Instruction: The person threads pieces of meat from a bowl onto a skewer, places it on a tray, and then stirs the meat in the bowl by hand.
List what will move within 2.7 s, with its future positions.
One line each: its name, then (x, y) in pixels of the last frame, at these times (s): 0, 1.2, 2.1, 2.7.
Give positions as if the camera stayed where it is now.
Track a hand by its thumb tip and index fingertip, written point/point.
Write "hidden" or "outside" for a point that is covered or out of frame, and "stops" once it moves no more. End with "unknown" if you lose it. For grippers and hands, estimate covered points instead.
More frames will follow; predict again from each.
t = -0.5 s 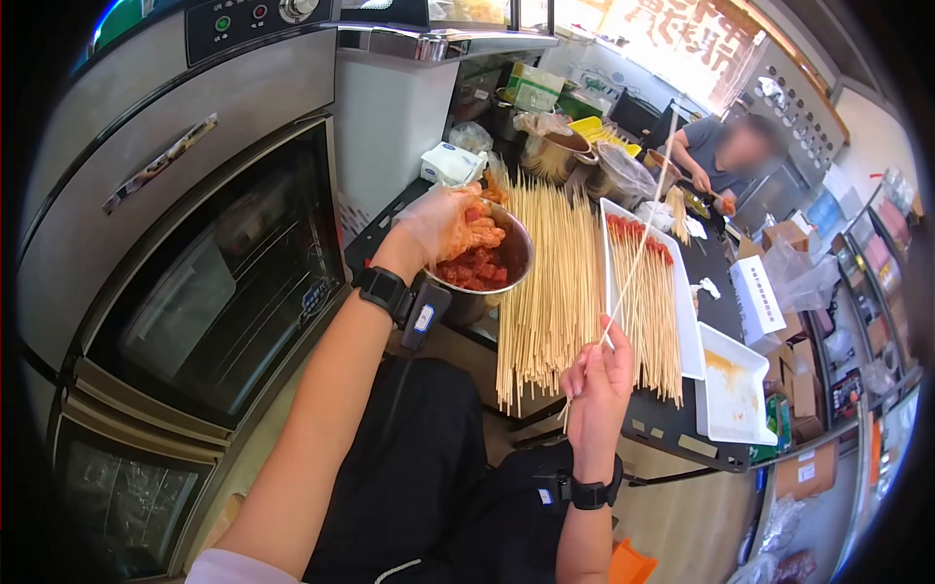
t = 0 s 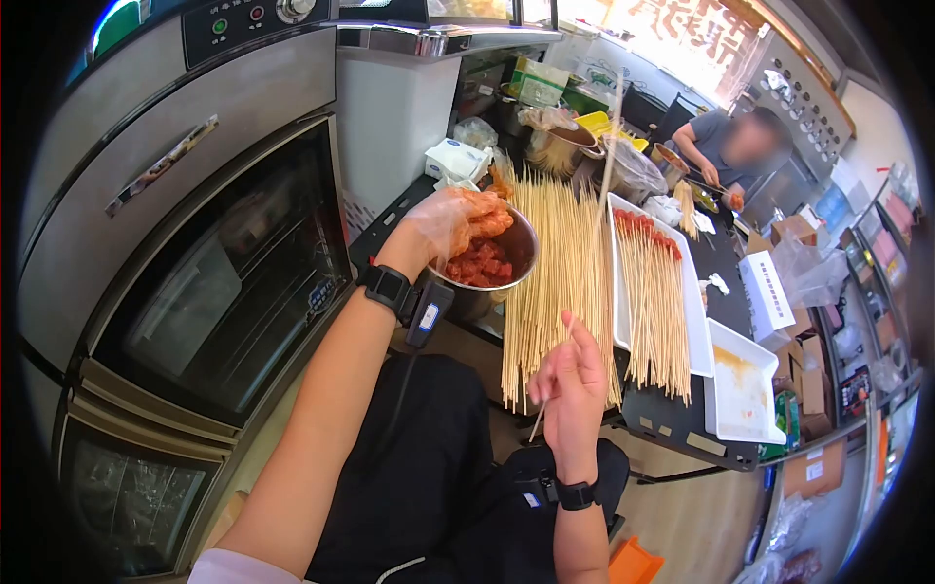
bamboo skewer: (587, 277) (516, 323) (582, 415) (543, 387)
right hand: (566, 350)/(571, 311) (491, 325)/(502, 325) (584, 320)/(580, 297) (530, 321)/(521, 303)

